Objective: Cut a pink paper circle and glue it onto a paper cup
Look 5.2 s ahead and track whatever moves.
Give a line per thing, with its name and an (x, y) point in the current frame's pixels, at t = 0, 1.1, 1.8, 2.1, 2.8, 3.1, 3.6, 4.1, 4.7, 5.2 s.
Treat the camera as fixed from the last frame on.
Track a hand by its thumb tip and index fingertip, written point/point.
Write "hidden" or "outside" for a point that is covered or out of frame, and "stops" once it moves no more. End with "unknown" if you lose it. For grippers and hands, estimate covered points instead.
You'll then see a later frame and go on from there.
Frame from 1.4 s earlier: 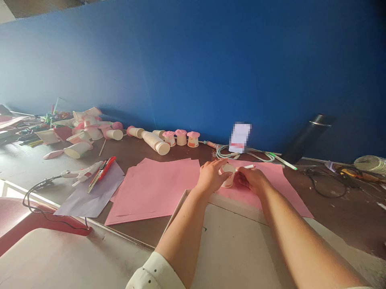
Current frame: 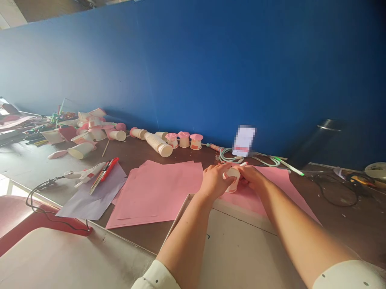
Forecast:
white paper cup with red print: (233, 180) (231, 179) (235, 182) (237, 179) (237, 182) (235, 180) (258, 167) (248, 171) (241, 175) (209, 165)
white marker pen: (242, 165) (239, 163) (251, 168) (244, 173) (243, 175) (244, 174) (273, 169) (259, 169) (248, 171) (256, 171)
left hand: (234, 178)/(234, 165) (234, 177)/(233, 164) (235, 177)/(233, 165) (235, 178)/(235, 166) (230, 168)/(228, 157) (214, 171)/(214, 160) (211, 169)/(212, 160) (226, 167)/(222, 159) (239, 179)/(233, 162) (210, 165)/(201, 158)
right hand: (231, 166)/(231, 167) (226, 166)/(228, 170) (241, 174)/(244, 159) (230, 181)/(239, 165) (229, 179)/(236, 166) (229, 178)/(238, 167) (258, 166)/(270, 160) (239, 173)/(255, 159) (230, 178)/(242, 160) (251, 168)/(252, 162)

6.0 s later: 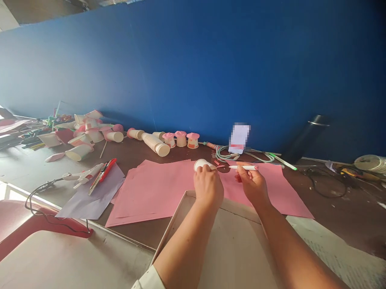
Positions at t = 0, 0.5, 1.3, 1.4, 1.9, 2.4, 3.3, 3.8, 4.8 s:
white paper cup with red print: (201, 166) (192, 153) stops
white marker pen: (244, 168) (242, 169) (240, 170) (239, 170) (235, 172) (229, 174) stops
left hand: (216, 175)/(218, 176) (206, 173)/(199, 163) (212, 181)/(213, 182) (215, 185)/(215, 185) (218, 184)/(215, 187) (217, 185)/(214, 186) (216, 186)/(214, 188) (215, 185)/(213, 188) (212, 174)/(214, 172)
right hand: (240, 165)/(237, 165) (237, 166)/(234, 166) (236, 168)/(233, 167) (235, 168)/(233, 167) (231, 170)/(228, 170) (225, 173)/(222, 173) stops

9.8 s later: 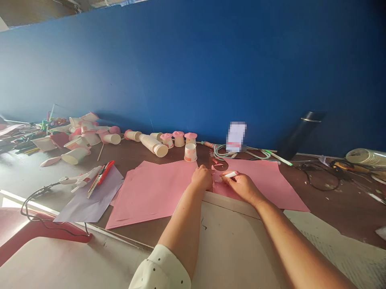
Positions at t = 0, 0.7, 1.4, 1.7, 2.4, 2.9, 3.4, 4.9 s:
white marker pen: (229, 175) (233, 172) (263, 163) (260, 163) (254, 164) (245, 165) (242, 166) (241, 167)
pink paper sheet with round cutout: (262, 183) (262, 183) (262, 183) (262, 183) (262, 183) (267, 183) (266, 184) (273, 186)
left hand: (211, 179)/(215, 173) (210, 179)/(214, 173) (204, 170)/(205, 169) (208, 171)/(208, 173) (214, 168)/(211, 171) (213, 172)/(213, 173) (217, 170)/(218, 171) (229, 178)/(227, 182)
right hand: (223, 176)/(221, 178) (226, 172)/(225, 178) (258, 160)/(259, 155) (255, 160)/(255, 155) (249, 161)/(248, 155) (240, 164)/(240, 158) (237, 167)/(237, 159) (238, 168)/(236, 159)

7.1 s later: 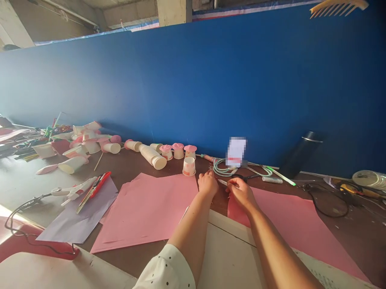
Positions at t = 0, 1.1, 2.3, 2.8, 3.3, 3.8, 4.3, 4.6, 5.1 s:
black-handled scissors: (241, 178) (241, 178) (241, 178) (241, 178) (241, 178) (241, 178) (250, 179) (257, 179) (261, 195)
left hand: (213, 181)/(215, 175) (215, 181)/(215, 177) (214, 181)/(219, 178) (215, 182)/(214, 172) (216, 181)/(218, 181) (217, 182)/(219, 183) (223, 182)/(223, 184) (234, 187)/(224, 197) (232, 191)/(229, 194)
right hand: (228, 183)/(228, 184) (224, 182)/(224, 182) (226, 181)/(225, 185) (226, 183)/(225, 184) (240, 174)/(240, 173) (238, 175)/(244, 174) unknown

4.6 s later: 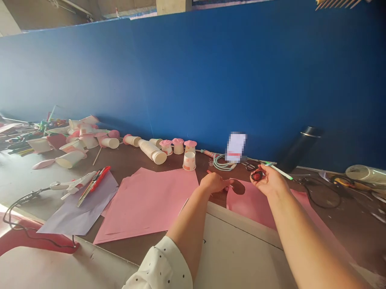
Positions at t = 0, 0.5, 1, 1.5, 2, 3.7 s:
pink paper sheet with round cutout: (274, 212) (279, 210) (252, 183) (223, 166) (236, 170) (243, 184)
black-handled scissors: (257, 173) (261, 186) (266, 184) (263, 188) (261, 188) (274, 178)
left hand: (233, 181)/(224, 190) (231, 185)/(229, 188) (222, 163)/(222, 167) (196, 156)/(198, 158) (211, 159)/(210, 163) unknown
right hand: (259, 165)/(261, 165) (258, 174)/(259, 173) (258, 178)/(260, 169) (254, 176)/(251, 176) (260, 171)/(253, 174) (266, 189)/(260, 175)

